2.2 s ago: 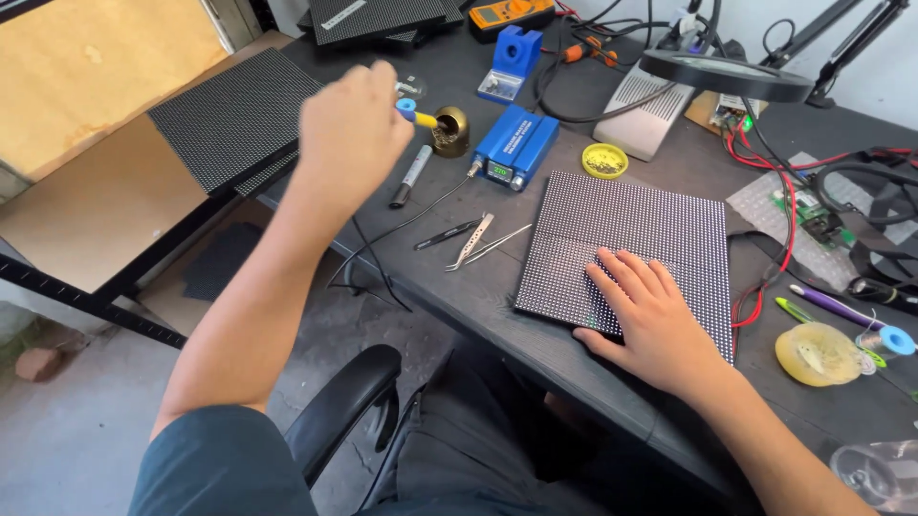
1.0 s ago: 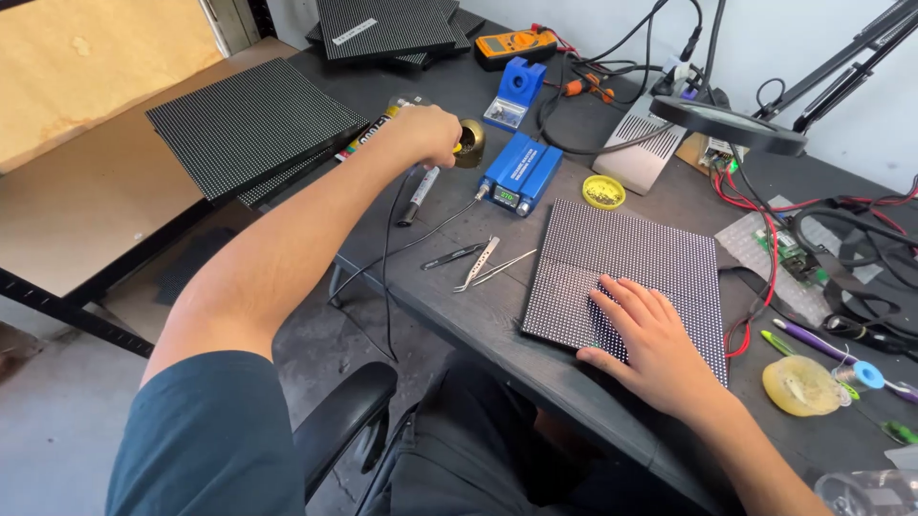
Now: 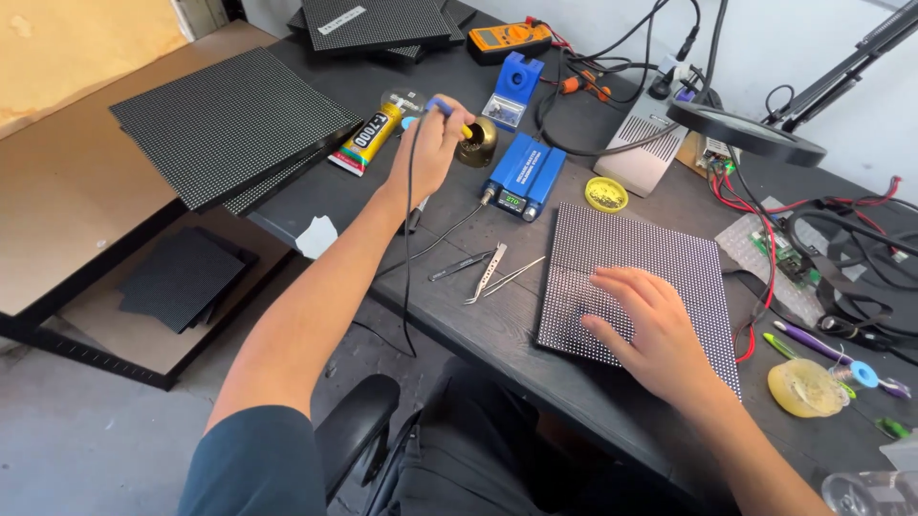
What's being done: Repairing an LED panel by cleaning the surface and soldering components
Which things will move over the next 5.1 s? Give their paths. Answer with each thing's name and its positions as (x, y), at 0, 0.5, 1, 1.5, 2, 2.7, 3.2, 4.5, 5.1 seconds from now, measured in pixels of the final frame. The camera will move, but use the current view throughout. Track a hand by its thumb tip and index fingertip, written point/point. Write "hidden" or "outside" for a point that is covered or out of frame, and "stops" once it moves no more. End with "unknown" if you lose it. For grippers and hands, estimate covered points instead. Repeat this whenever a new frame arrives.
blue and yellow soldering iron: (453, 119) (451, 119) (439, 138) (436, 140) (434, 142) (453, 124) (449, 124) (492, 312) (495, 339)
left hand: (461, 111)/(468, 121) (472, 123)/(480, 127) (436, 126)/(444, 132) unknown
right hand: (586, 318)/(590, 280) (507, 120)/(491, 103) (497, 136)/(479, 131) (485, 132)/(475, 125) (491, 135)/(478, 129) (502, 134)/(474, 124) (501, 134)/(476, 126) (576, 348)/(574, 307) (564, 335)/(573, 300)

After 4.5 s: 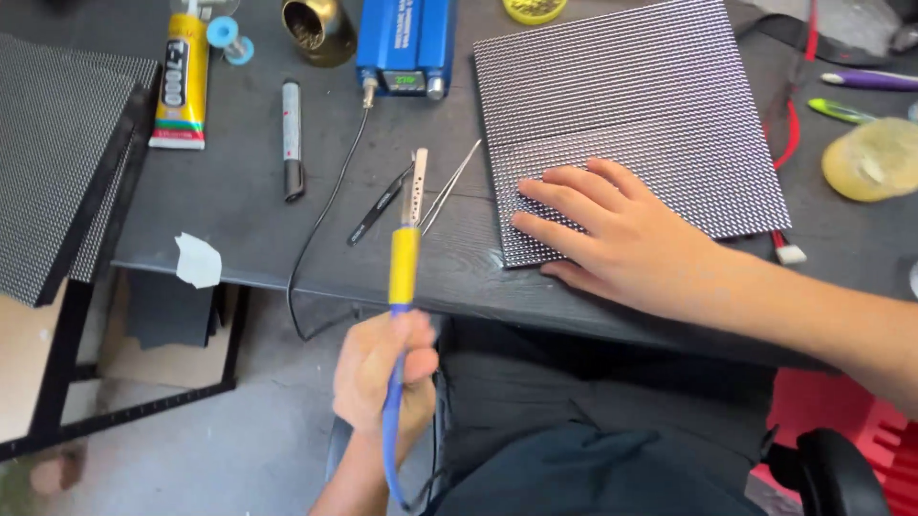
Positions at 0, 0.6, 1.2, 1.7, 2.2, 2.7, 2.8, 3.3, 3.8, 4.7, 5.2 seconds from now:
blue and yellow soldering iron: (402, 304) (441, 302) (486, 360) (500, 386) (513, 385) (511, 381) (511, 379) (518, 377) stops
LED panel with red power lead: (624, 126) (624, 126) (608, 143) (593, 151) stops
left hand: (429, 365)/(405, 326) (450, 330)/(429, 315) (499, 376)/(475, 338) (515, 398)/(488, 357) (521, 395)/(499, 358) (518, 392)/(497, 356) (519, 390)/(499, 355) (524, 387)/(504, 353) (524, 387)/(507, 352) (530, 389)/(511, 356) (534, 388)/(511, 352)
right hand: (546, 264)/(523, 220) (528, 248)/(522, 202) (526, 258)/(522, 226) (516, 279)/(517, 241) (527, 271)/(519, 243) stops

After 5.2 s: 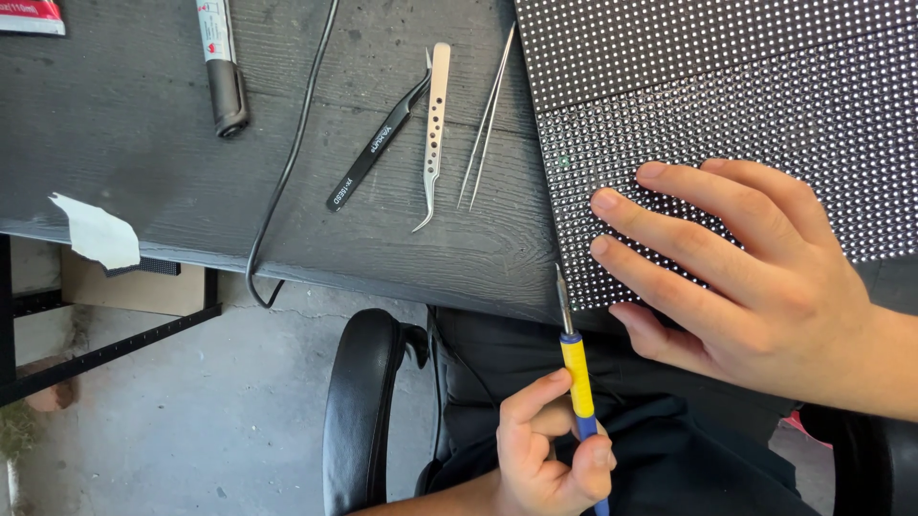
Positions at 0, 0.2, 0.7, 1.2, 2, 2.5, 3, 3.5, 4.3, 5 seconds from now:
left hand: (601, 438)/(565, 377) (604, 436)/(565, 376) (614, 438)/(569, 372) (591, 426)/(555, 367) (594, 437)/(560, 363) (601, 439)/(563, 365) (615, 440)/(566, 369) (627, 442)/(565, 369) (608, 434)/(564, 373) (631, 444)/(569, 377)

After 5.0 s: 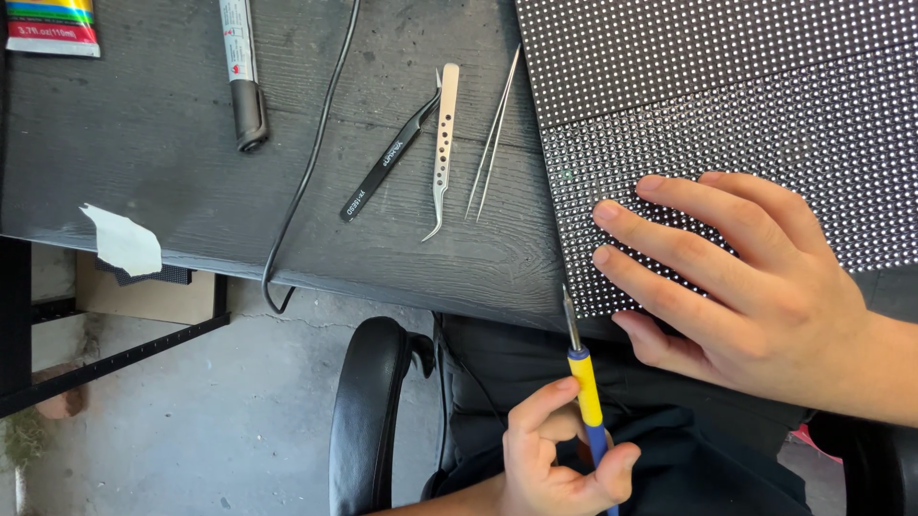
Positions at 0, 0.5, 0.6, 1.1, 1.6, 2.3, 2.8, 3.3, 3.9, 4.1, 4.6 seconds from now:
blue and yellow soldering iron: (592, 423) (584, 416) (586, 416) (586, 414) (576, 407) (582, 414) (588, 413) (587, 412) (579, 412) (545, 398) (478, 460)
left hand: (631, 446)/(570, 380) (617, 432)/(567, 373) (616, 432)/(563, 372) (619, 429)/(569, 372) (605, 421)/(556, 367) (610, 426)/(563, 372) (624, 427)/(570, 376) (620, 423)/(570, 373) (610, 426)/(560, 374) (579, 439)/(563, 408) (532, 493)/(512, 478)

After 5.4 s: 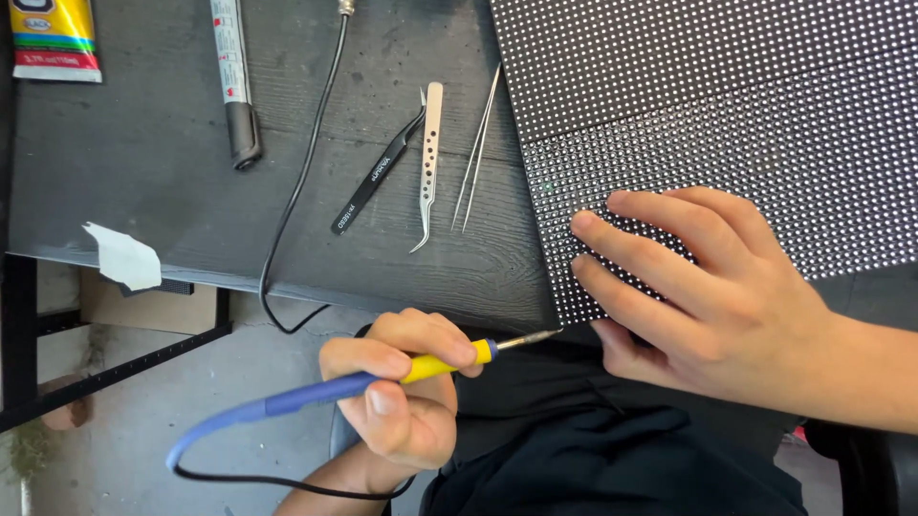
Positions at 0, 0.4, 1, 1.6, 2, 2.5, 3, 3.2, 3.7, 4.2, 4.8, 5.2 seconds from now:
blue and yellow soldering iron: (394, 374) (380, 363) (357, 366) (445, 403) (478, 415) (553, 486) (529, 447) (530, 441) (528, 438) (533, 435) (532, 427) (475, 427)
left hand: (378, 383)/(397, 367) (360, 379)/(376, 352) (342, 393)/(339, 355) (453, 450)/(444, 404) (496, 451)/(483, 408) outside/(578, 481) (539, 513)/(553, 459) (546, 472)/(545, 460) (541, 467)/(545, 461) (544, 469)/(549, 459) (538, 453)/(549, 450) outside/(511, 445)
right hand: (596, 309)/(587, 266) (600, 301)/(589, 263) (568, 329)/(548, 324) (602, 352)/(587, 367) (736, 491)/(723, 448) (701, 423)/(726, 353) (581, 343)/(584, 292) (572, 342)/(579, 291) (567, 341)/(574, 290) (572, 334)/(578, 287) (570, 335)/(576, 288) (563, 343)/(570, 295)

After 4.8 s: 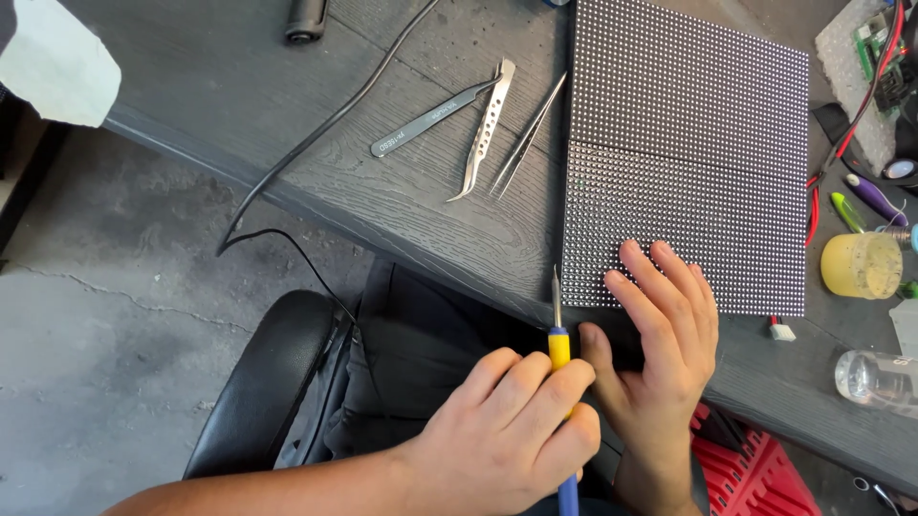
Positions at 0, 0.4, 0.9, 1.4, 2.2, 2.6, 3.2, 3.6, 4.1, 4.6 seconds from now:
blue and yellow soldering iron: (562, 393) (526, 380) (515, 403) (533, 402) (543, 363) (490, 333) (702, 437) (724, 346) (698, 320) (697, 311)
LED panel with red power lead: (690, 162) (690, 162) (690, 162) (702, 172) (660, 174) (702, 177) stops
left hand: (576, 414)/(570, 418) (552, 475)/(545, 407) (532, 498)/(535, 438) (551, 493)/(554, 426) (542, 380)/(547, 381) (480, 378)/(467, 335) (681, 462)/(681, 411) (705, 363)/(714, 348) (691, 332)/(684, 334) (688, 331)/(689, 320)
right hand: (593, 319)/(611, 278) (595, 322)/(610, 282) (579, 307)/(554, 298) (629, 320)/(588, 325) (809, 354)/(882, 323) (761, 369)/(820, 342) (731, 334)/(752, 316) (756, 318)/(757, 294) (740, 316)/(748, 290) (732, 320)/(742, 292)

